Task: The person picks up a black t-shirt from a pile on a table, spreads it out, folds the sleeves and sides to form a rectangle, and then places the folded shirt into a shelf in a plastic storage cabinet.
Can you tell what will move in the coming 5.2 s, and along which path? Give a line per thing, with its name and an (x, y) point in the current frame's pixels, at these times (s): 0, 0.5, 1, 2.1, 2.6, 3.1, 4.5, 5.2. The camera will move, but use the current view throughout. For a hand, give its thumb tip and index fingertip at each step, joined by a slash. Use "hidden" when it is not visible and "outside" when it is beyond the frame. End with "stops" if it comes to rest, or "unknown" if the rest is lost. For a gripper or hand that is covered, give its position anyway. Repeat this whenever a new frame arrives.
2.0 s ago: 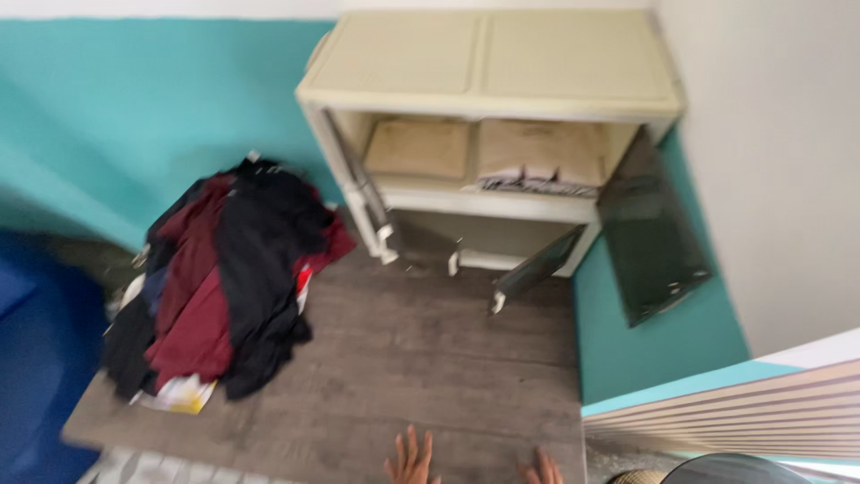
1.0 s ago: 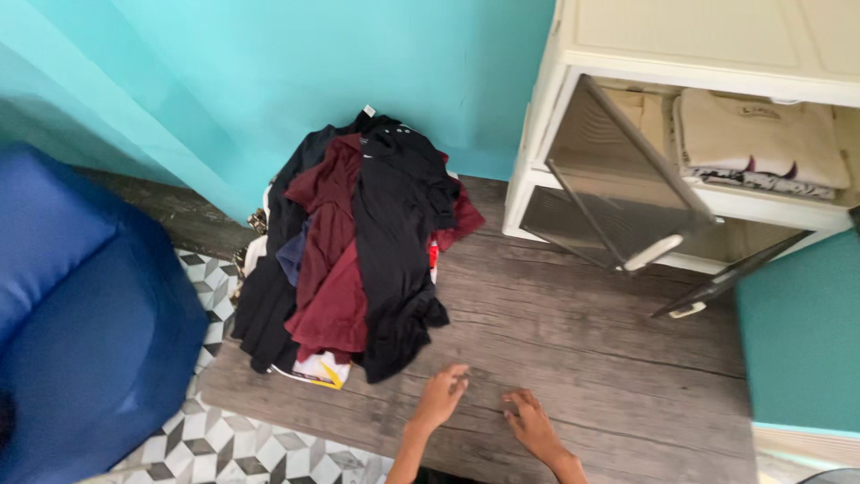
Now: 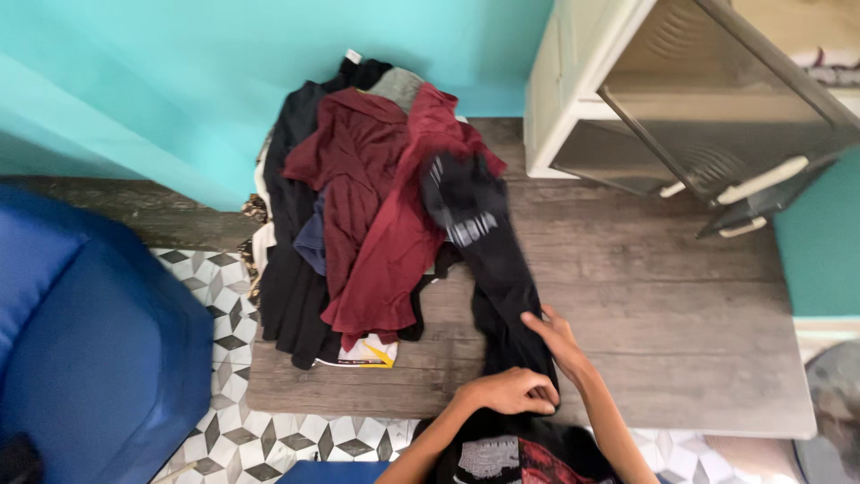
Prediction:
black t-shirt with white INDONESIA print: (500, 269) (536, 330) (577, 356) (679, 310) (679, 319) (672, 323) (671, 302) (648, 309)
left hand: (549, 409)/(552, 402) (511, 304)/(505, 276) (510, 287)/(498, 275) (583, 365)/(576, 348) (593, 364)/(588, 358) (571, 379)/(564, 372) (595, 379)/(564, 356) (544, 379)/(517, 351)
right hand: (532, 316)/(529, 306) (555, 396)/(566, 391) (618, 388)/(627, 384) (740, 394)/(742, 378) (739, 375)/(738, 362) (758, 363)/(772, 362) (745, 381)/(756, 361) (787, 369)/(795, 362)

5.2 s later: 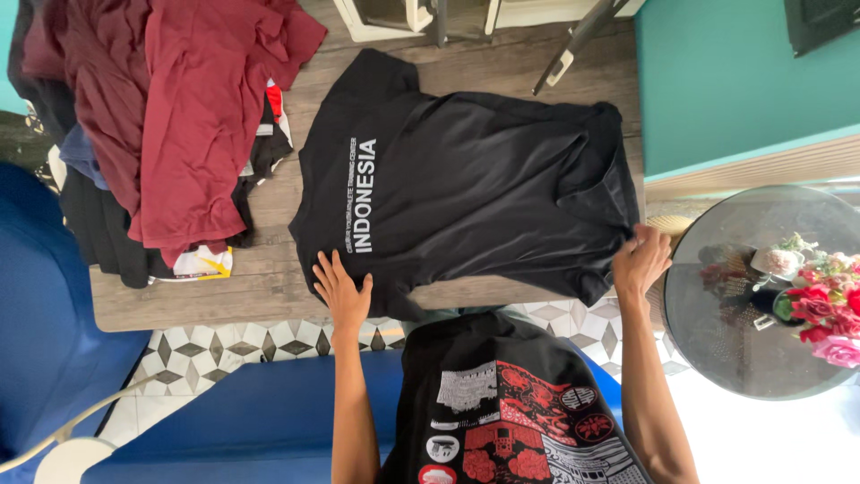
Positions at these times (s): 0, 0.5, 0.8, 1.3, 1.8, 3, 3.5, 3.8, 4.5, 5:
black t-shirt with white INDONESIA print: (464, 188) (460, 186) (459, 187) (464, 190) (466, 190) (468, 199) (466, 210) (461, 207) (460, 201) (460, 200)
left hand: (368, 274)/(333, 250) (419, 272)/(399, 240) (416, 274)/(397, 242) (412, 275)/(394, 244) (407, 271)/(385, 246) (399, 276)/(377, 250) (391, 275)/(376, 259) (394, 246)/(377, 233) (401, 216)/(385, 197) (400, 214)/(383, 199)
right hand: (629, 237)/(638, 228) (584, 182)/(604, 178) (561, 206)/(584, 191) (627, 169)/(626, 170) (591, 252)/(596, 251) (590, 315)/(597, 299) (590, 331)/(604, 329) (624, 222)/(617, 225) (601, 187)/(613, 187) (613, 171)/(605, 175)

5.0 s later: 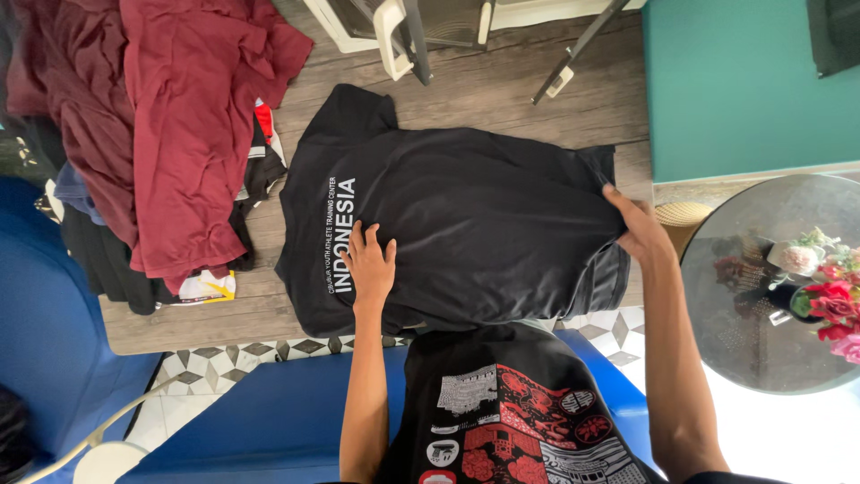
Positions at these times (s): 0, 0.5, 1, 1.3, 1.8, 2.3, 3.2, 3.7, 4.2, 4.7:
black t-shirt with white INDONESIA print: (453, 225) (459, 230) (460, 235) (458, 235) (456, 240) (458, 233) (474, 181) (479, 193) (479, 200) (483, 208)
left hand: (392, 242)/(375, 227) (389, 242)/(368, 227) (377, 268)/(351, 252) (376, 268)/(351, 251) (374, 273)/(346, 257) (386, 180)/(364, 153) (376, 232)/(352, 216) (369, 275)/(342, 257) (412, 321)/(412, 312) (386, 333)/(375, 319)
right hand: (610, 190)/(602, 192) (657, 132)/(657, 125) (588, 282)/(618, 290) (599, 303)/(602, 307) (617, 348)/(623, 329) (577, 172)/(592, 147) (587, 232)/(603, 211) (626, 283)/(653, 265) (600, 306)/(607, 308) (576, 331)/(579, 311)

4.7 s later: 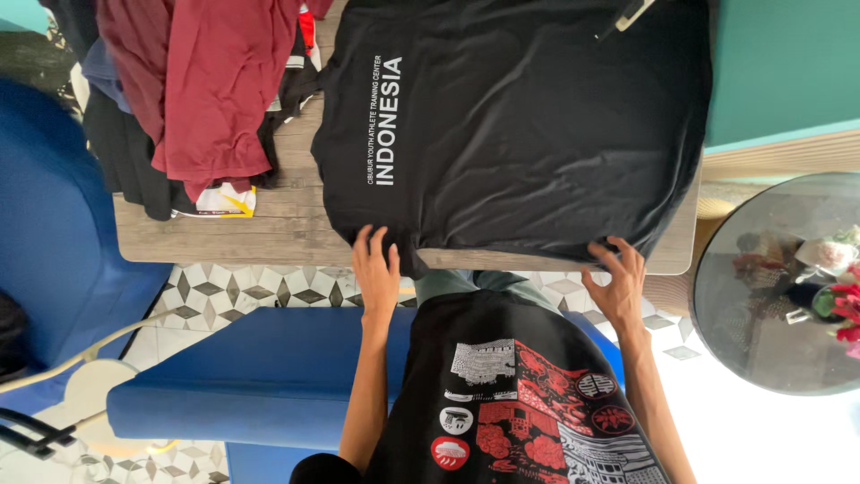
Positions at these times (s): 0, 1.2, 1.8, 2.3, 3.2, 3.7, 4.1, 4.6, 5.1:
black t-shirt with white INDONESIA print: (513, 128) (473, 145) (446, 137) (430, 132) (463, 145) (485, 144) (494, 143) (486, 148) (477, 149)
left hand: (394, 248)/(385, 232) (300, 181)/(287, 175) (311, 234)/(288, 230) (309, 252)/(301, 255) (352, 198)/(328, 169) (387, 206)/(364, 179) (381, 218)/(357, 202) (350, 275)/(338, 269) (339, 286)/(331, 288)
right hand: (586, 272)/(593, 250) (549, 262)/(569, 220) (392, 204)/(386, 187) (309, 152)/(283, 98) (552, 245)/(569, 231) (636, 267)/(630, 280) (643, 274)/(642, 281) (628, 273)/(622, 270) (635, 268)/(632, 266)

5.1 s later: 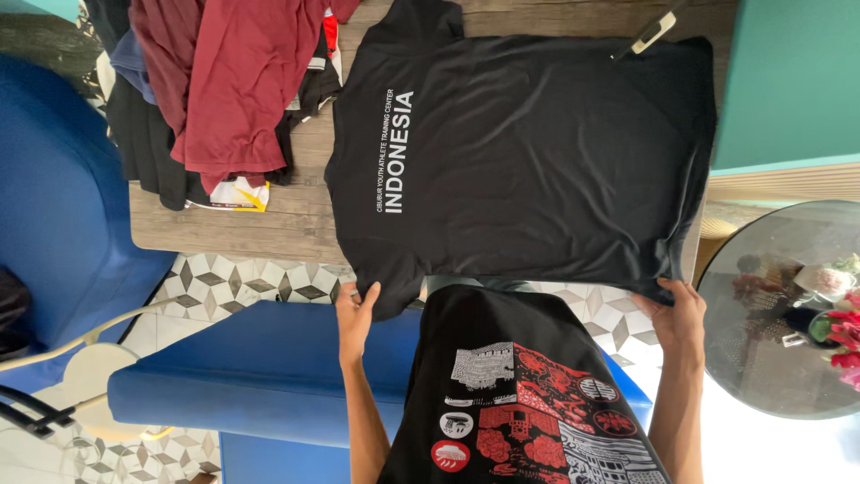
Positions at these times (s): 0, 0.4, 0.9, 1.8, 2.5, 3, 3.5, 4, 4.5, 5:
black t-shirt with white INDONESIA print: (521, 159) (521, 125) (522, 128) (532, 133) (528, 149) (538, 151) (503, 134) (519, 128) (506, 128) (492, 131)
left hand: (378, 283)/(369, 284) (349, 156)/(342, 144) (363, 210)/(343, 201) (342, 196)/(331, 185) (319, 211)/(313, 200) (323, 215)/(311, 205) (358, 170)/(353, 159) (381, 125)/(374, 121) (356, 112)/(350, 100) (329, 212)/(323, 207)
right hand: (666, 282)/(662, 281) (719, 179)/(706, 178) (681, 231)/(701, 220) (719, 218)/(719, 212) (686, 249)/(695, 245) (695, 251)/(707, 243) (470, 183)/(472, 180) (426, 134)/(433, 135) (439, 129)/(446, 115) (466, 212)/(479, 187)

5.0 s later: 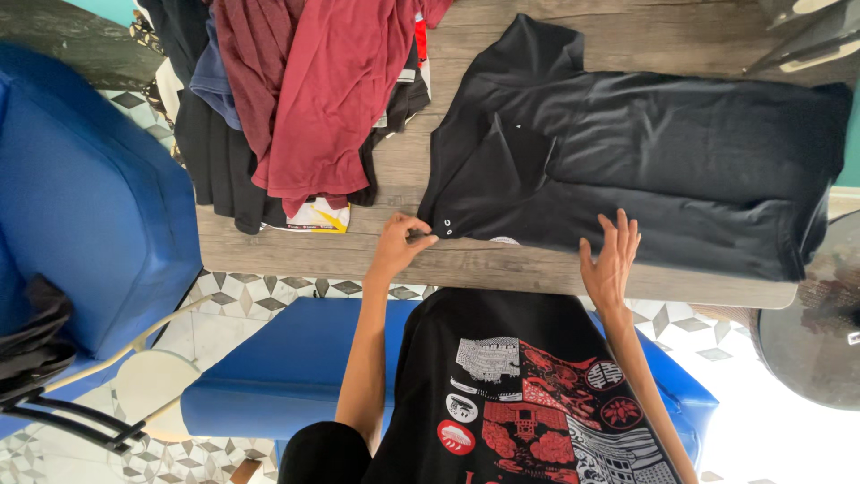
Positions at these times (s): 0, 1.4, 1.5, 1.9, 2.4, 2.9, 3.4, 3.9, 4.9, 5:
left hand: (433, 238)/(425, 231) (497, 125)/(481, 112) (502, 126)/(486, 115) (495, 141)/(499, 136) (484, 217)/(470, 203) (479, 181)/(473, 173) (471, 168)/(469, 163) (482, 209)/(479, 175) (640, 237)/(648, 200) (638, 236)/(648, 200)
right hand: (584, 241)/(602, 216) (544, 153)/(555, 156) (544, 150)/(554, 153) (575, 164)/(569, 162) (540, 213)/(552, 202) (540, 195)/(548, 183) (545, 193)/(550, 178) (530, 219)/(539, 186) (741, 237)/(770, 210) (738, 238)/(769, 212)

